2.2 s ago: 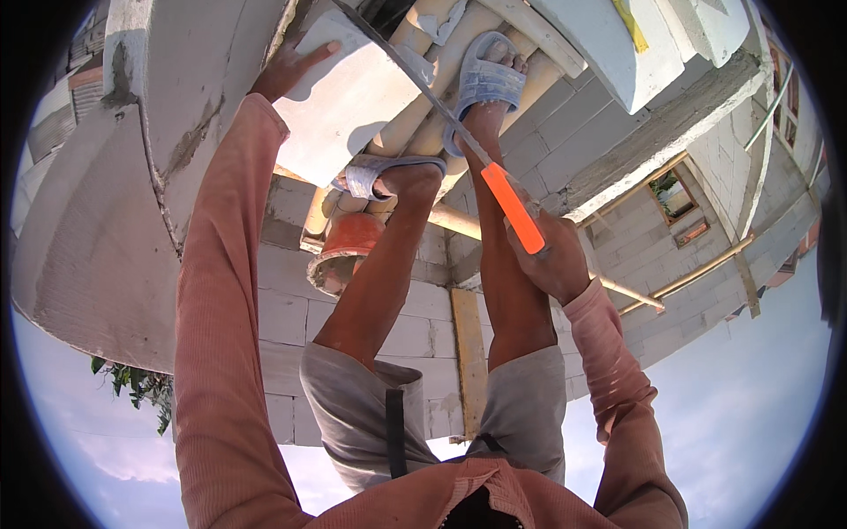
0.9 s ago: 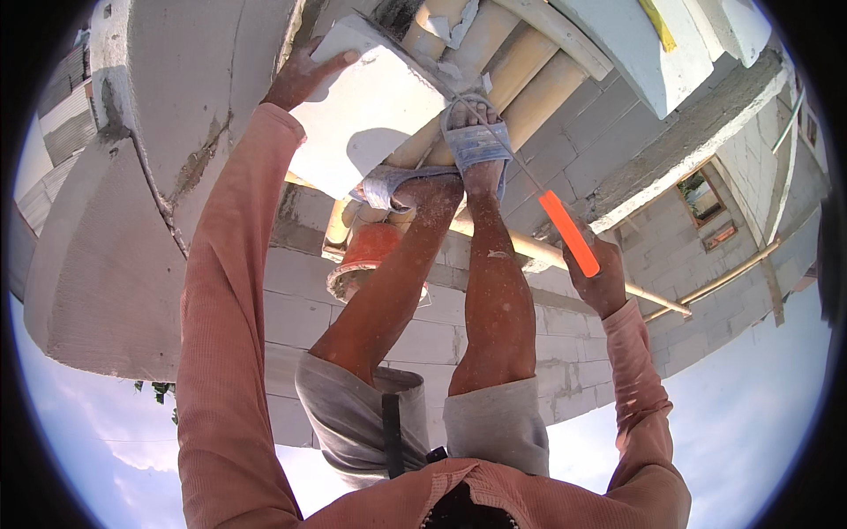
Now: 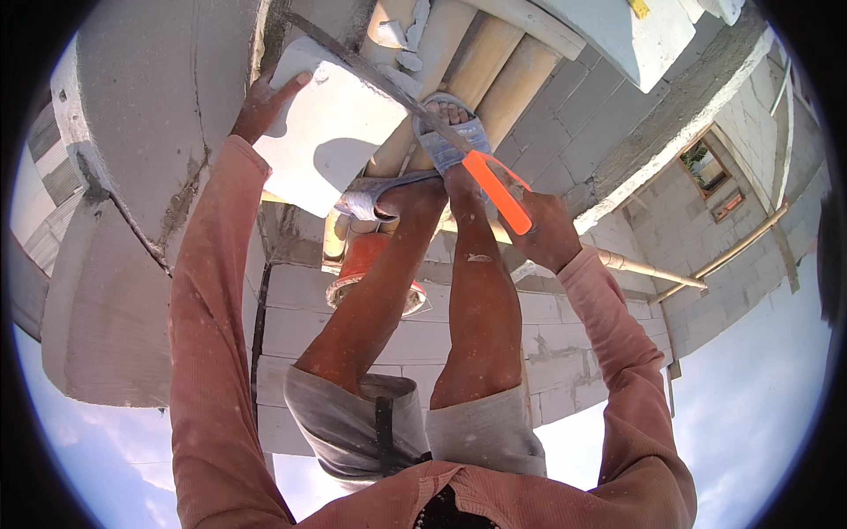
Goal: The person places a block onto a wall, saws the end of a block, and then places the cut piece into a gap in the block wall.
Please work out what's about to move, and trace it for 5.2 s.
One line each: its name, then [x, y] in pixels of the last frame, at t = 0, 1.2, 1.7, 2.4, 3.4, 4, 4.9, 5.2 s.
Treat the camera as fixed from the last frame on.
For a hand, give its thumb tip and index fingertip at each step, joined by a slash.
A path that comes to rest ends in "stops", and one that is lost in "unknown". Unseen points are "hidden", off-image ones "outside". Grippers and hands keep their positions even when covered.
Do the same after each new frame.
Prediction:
white aerated concrete block: [331, 127] [322, 125] [320, 128] [359, 143] [358, 198] [321, 399] [215, 468] [192, 440]
hand saw with orange handle: [434, 123] [416, 85] [535, 144] [784, 215] hidden hidden hidden hidden
left hand: [310, 74]/[300, 67] [289, 76]/[279, 72] [294, 80]/[279, 75] [349, 172]/[304, 104] [378, 237]/[313, 182] [369, 436]/[272, 409] [248, 486]/[194, 484] [221, 458]/[174, 457]
right hand: [509, 215]/[518, 207] [514, 171]/[529, 166] [593, 265]/[598, 233] [683, 273]/[712, 241] unknown

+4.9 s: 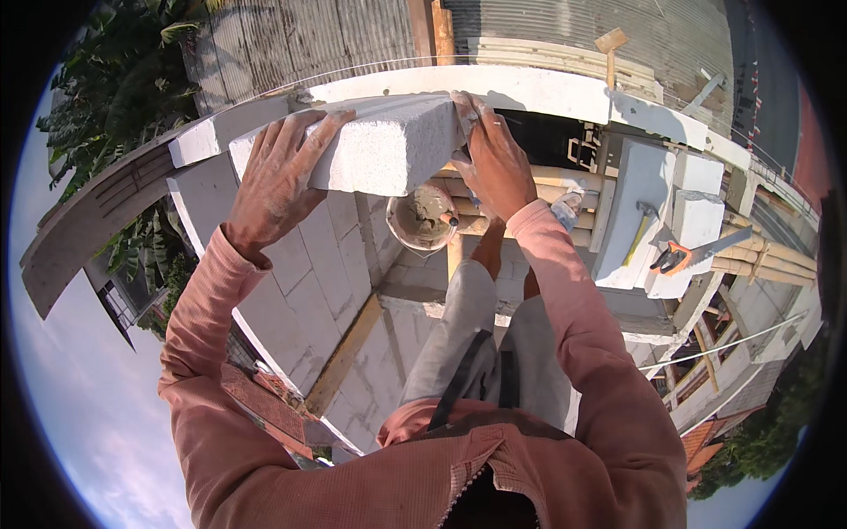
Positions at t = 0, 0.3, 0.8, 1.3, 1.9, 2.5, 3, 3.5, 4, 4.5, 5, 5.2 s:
white aerated concrete block: [364, 143] [348, 99] [330, 96] [314, 109] [324, 106] [326, 109] [327, 120] [325, 120] [318, 118] [328, 110] [326, 110] [327, 103]
left hand: [323, 189]/[347, 112] [302, 136]/[313, 65] [299, 126]/[315, 66] [213, 158]/[191, 143] [248, 141]/[225, 118] [253, 143]/[224, 122] [300, 158]/[251, 88] [295, 152]/[256, 98] [253, 155]/[243, 104] [262, 151]/[249, 96] [254, 155]/[226, 131] [243, 140]/[228, 128]
right hand: [462, 157]/[472, 123] [421, 115]/[442, 88] [407, 113]/[434, 82] [418, 111]/[429, 66] [429, 118]/[443, 74] [433, 121]/[444, 75] [427, 125]/[435, 76] [417, 126]/[428, 80] [410, 119]/[416, 72] [418, 114]/[429, 78] [427, 117]/[438, 76] [428, 114]/[436, 75]

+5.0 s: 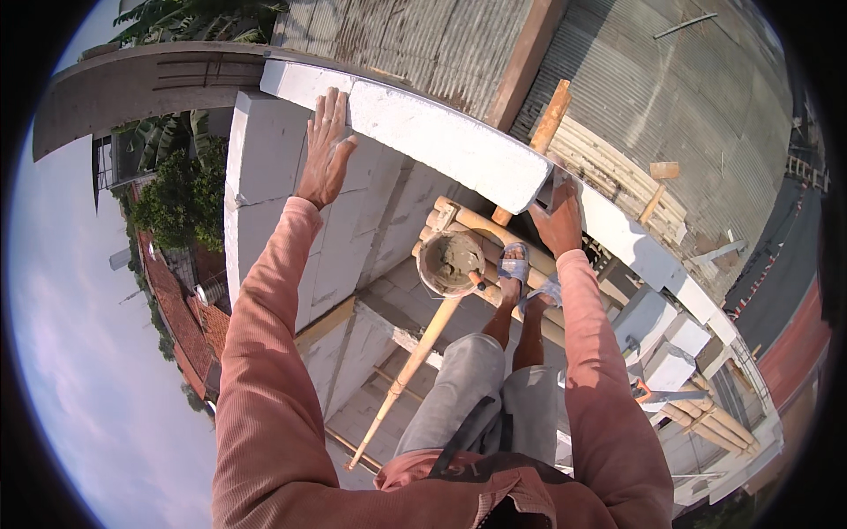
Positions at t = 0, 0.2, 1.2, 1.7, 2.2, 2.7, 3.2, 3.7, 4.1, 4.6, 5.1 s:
white aerated concrete block: [453, 143] [459, 138] [478, 139] [447, 153] [438, 154] [428, 158] [422, 162] [419, 165] [417, 164] [423, 166] [444, 159]
left hand: [361, 140]/[343, 94] [364, 120]/[346, 91] unknown
right hand: [526, 201]/[554, 171] [528, 198]/[553, 168] [550, 202]/[568, 176] [527, 208]/[555, 162] [524, 211]/[556, 164] [609, 174]/[608, 182] [553, 160]/[548, 166] [551, 166]/[545, 169] [537, 158]/[534, 161] [562, 134]/[563, 139] [376, 72]/[383, 80]

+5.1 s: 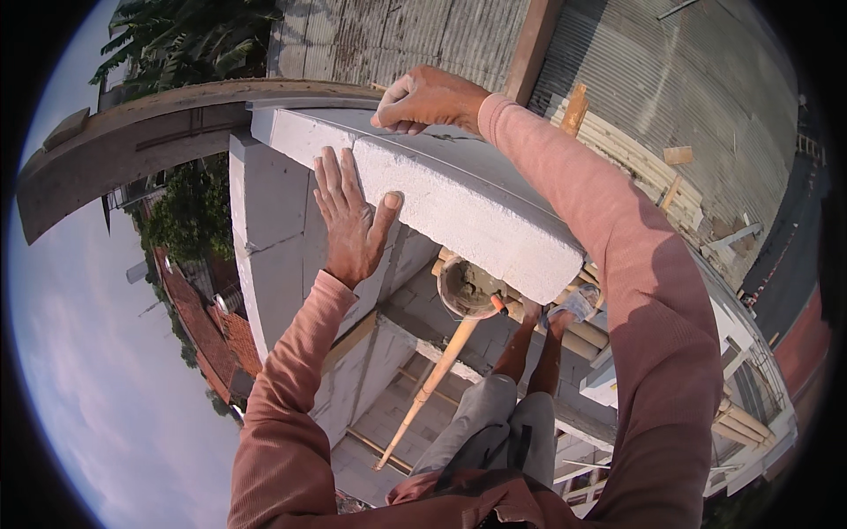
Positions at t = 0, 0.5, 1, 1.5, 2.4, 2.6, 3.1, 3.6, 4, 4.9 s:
white aerated concrete block: [466, 218] [469, 213] [467, 217] [465, 221] [449, 301] [469, 378] [573, 402] [678, 387] [685, 389] [673, 389]
hand saw with orange handle: [670, 403] [670, 403] [670, 403] [670, 403] [670, 403] [670, 403] [670, 403] [666, 404] [663, 399] [655, 442]
right hand: [379, 124]/[389, 128] [369, 135]/[376, 135] [403, 148]/[411, 143] [479, 257]/[483, 201] [523, 374]/[511, 353] [537, 431]/[526, 427] [597, 434]/[600, 429] [637, 397]/[645, 403] [639, 384]/[646, 387] [637, 446]/[631, 442]

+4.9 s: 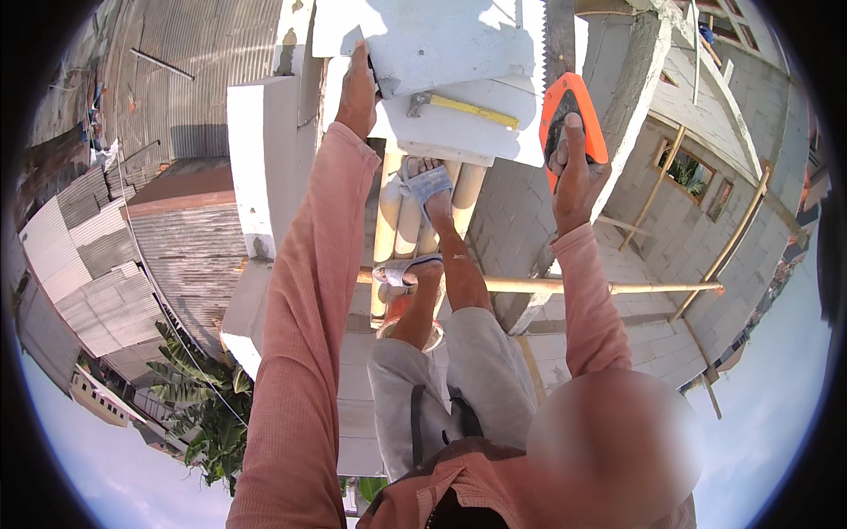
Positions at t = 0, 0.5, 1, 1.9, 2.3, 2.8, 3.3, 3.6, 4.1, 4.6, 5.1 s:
white aerated concrete block: [447, 37] [438, 37] [419, 29] [427, 34] [424, 34] [409, 26] [415, 22] stops
hand saw with orange handle: [561, 60] [533, 60] [546, 72] [592, 166] [565, 156] [530, 148] [521, 79] [496, 53] stops
left hand: [367, 41]/[377, 46] [398, 67]/[386, 76] [412, 48]/[360, 30] [434, 54]/outside [414, 28]/[331, 23] [405, 13]/outside [414, 42]/outside unknown
right hand: [574, 120]/[565, 138] [544, 126]/[535, 144] [540, 155]/[539, 167] [569, 230]/[560, 237] [555, 224]/[550, 236] [514, 226]/[514, 234] [508, 160]/[512, 171] [486, 127]/[490, 141] [482, 116]/[484, 131] [487, 119]/[487, 126] [481, 123]/[483, 132]

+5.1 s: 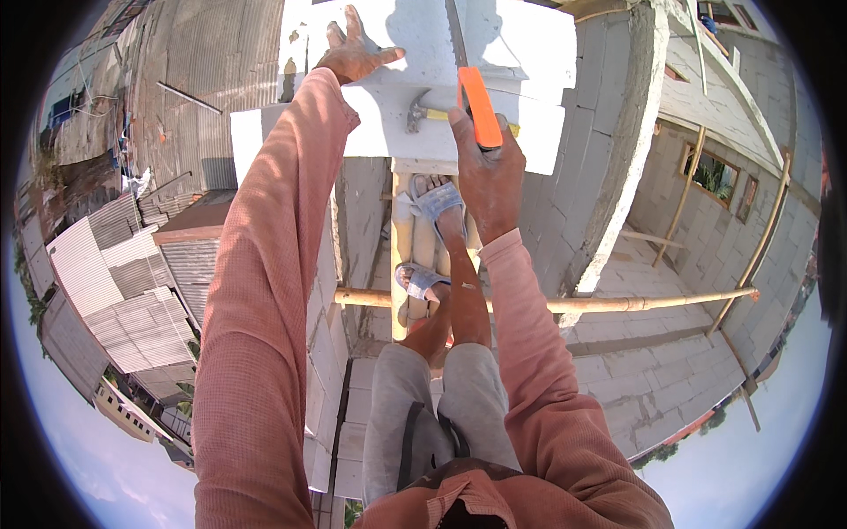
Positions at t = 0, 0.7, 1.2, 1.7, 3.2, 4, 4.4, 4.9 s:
hand saw with orange handle: [459, 50] [452, 80] [455, 83] [446, 85] [464, 115] [452, 54] [460, 117] [468, 122]
right hand: [454, 118]/[463, 129] [447, 149]/[456, 168] [443, 152]/[455, 175] [441, 159]/[451, 181] [460, 198]/[466, 210] [448, 118]/[454, 131] [457, 194]/[465, 200] [468, 206]/[471, 212]

